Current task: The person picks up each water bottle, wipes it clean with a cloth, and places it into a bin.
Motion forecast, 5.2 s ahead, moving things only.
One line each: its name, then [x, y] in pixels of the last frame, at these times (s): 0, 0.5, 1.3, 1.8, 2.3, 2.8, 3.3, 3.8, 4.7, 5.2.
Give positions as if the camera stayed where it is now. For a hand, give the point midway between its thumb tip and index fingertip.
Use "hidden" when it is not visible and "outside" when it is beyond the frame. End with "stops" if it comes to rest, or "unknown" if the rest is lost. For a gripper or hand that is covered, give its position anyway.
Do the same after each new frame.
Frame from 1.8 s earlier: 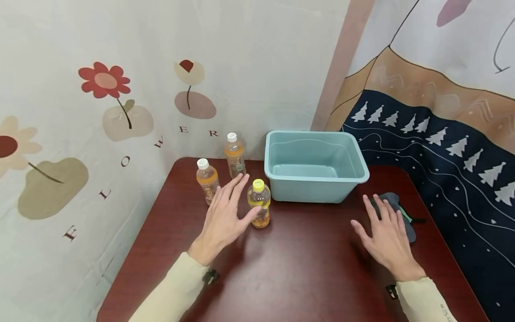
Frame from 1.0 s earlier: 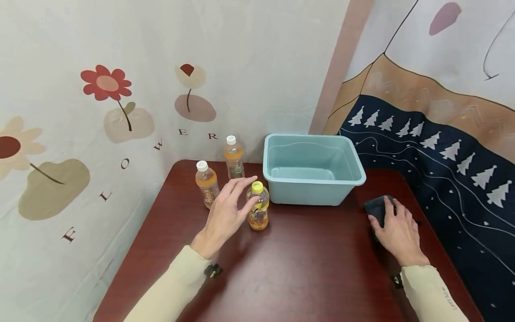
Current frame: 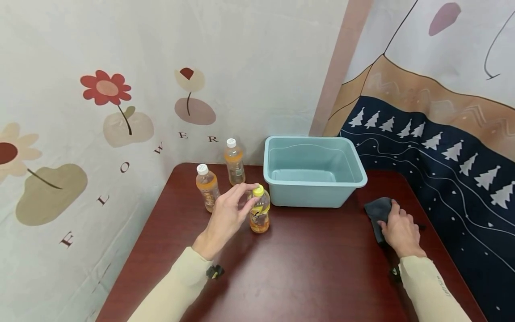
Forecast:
yellow-capped drink bottle: [259, 211] [259, 211] [265, 212] [270, 215] [274, 216] stops
dark gray cloth: [379, 215] [380, 217] [358, 224] [327, 221] [304, 210] [290, 213] [295, 223] [296, 241] [295, 234] [297, 218]
left hand: [252, 194] [252, 194] [258, 197] [263, 199] [267, 200] stops
right hand: [382, 212] [383, 214] [352, 215] [319, 210] [294, 199] [275, 201] [278, 208] [277, 227] [277, 216] [277, 202]

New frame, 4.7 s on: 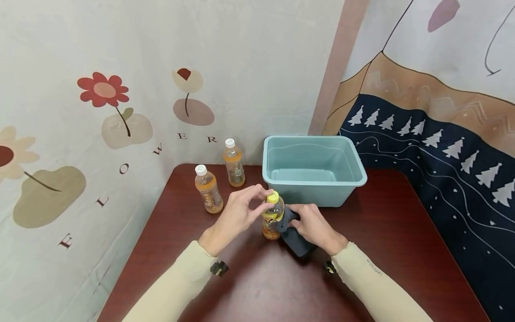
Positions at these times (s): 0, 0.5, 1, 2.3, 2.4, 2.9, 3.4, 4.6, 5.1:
dark gray cloth: [293, 234] [293, 218] [292, 220] [295, 243] [295, 243] [296, 244] [296, 234] [291, 219] [292, 222]
right hand: [276, 216] [276, 202] [274, 203] [281, 232] [280, 232] [278, 229] [277, 217] [273, 203] [276, 205]

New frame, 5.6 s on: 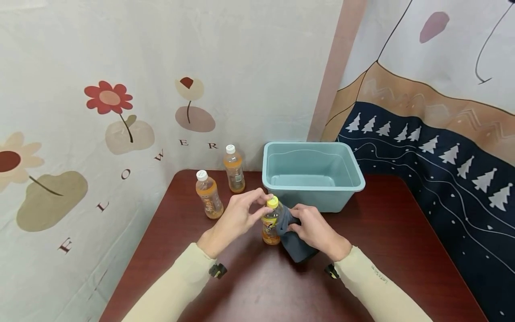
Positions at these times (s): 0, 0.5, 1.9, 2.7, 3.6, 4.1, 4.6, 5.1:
dark gray cloth: [294, 237] [293, 251] [295, 237] [292, 224] [293, 225] [301, 226] [303, 224] [295, 222]
right hand: [278, 222] [278, 236] [277, 217] [273, 206] [276, 207] [285, 209] [289, 206] [278, 205]

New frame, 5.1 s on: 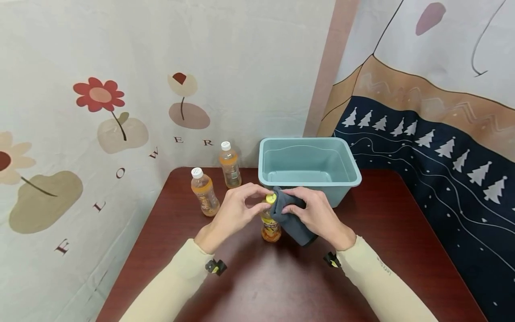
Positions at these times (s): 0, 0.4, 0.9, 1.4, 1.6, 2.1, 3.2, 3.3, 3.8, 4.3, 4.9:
dark gray cloth: [291, 219] [293, 225] [295, 240] [294, 246] [294, 246] [294, 241] [290, 220] [291, 220] [292, 223] [294, 230] [294, 246]
right hand: [275, 202] [276, 209] [277, 226] [276, 232] [275, 230] [275, 222] [270, 203] [270, 203] [274, 207] [279, 214] [278, 230]

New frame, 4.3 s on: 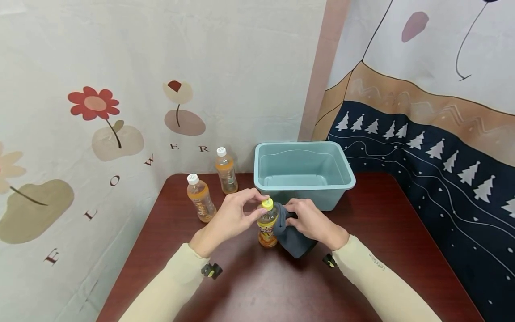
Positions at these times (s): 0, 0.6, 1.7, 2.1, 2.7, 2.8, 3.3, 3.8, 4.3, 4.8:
dark gray cloth: [291, 233] [291, 250] [292, 238] [291, 227] [284, 226] [283, 227] [286, 227] [292, 240] [290, 250] [291, 250]
right hand: [275, 218] [275, 234] [275, 218] [273, 208] [265, 211] [264, 212] [267, 212] [272, 225] [273, 238] [270, 234]

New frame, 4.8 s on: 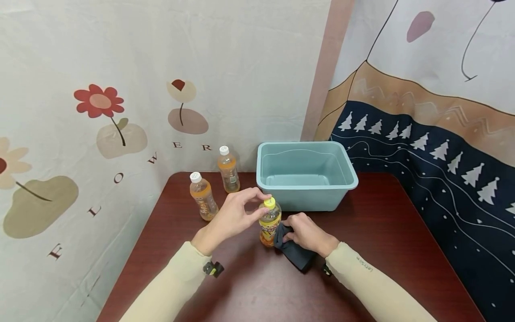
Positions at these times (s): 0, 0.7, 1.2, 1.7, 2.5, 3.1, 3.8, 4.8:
dark gray cloth: [292, 250] [294, 236] [292, 223] [290, 222] [301, 218] [299, 221] [290, 222] [294, 240]
right hand: [272, 233] [274, 217] [270, 207] [268, 206] [282, 201] [281, 204] [271, 209] [276, 223]

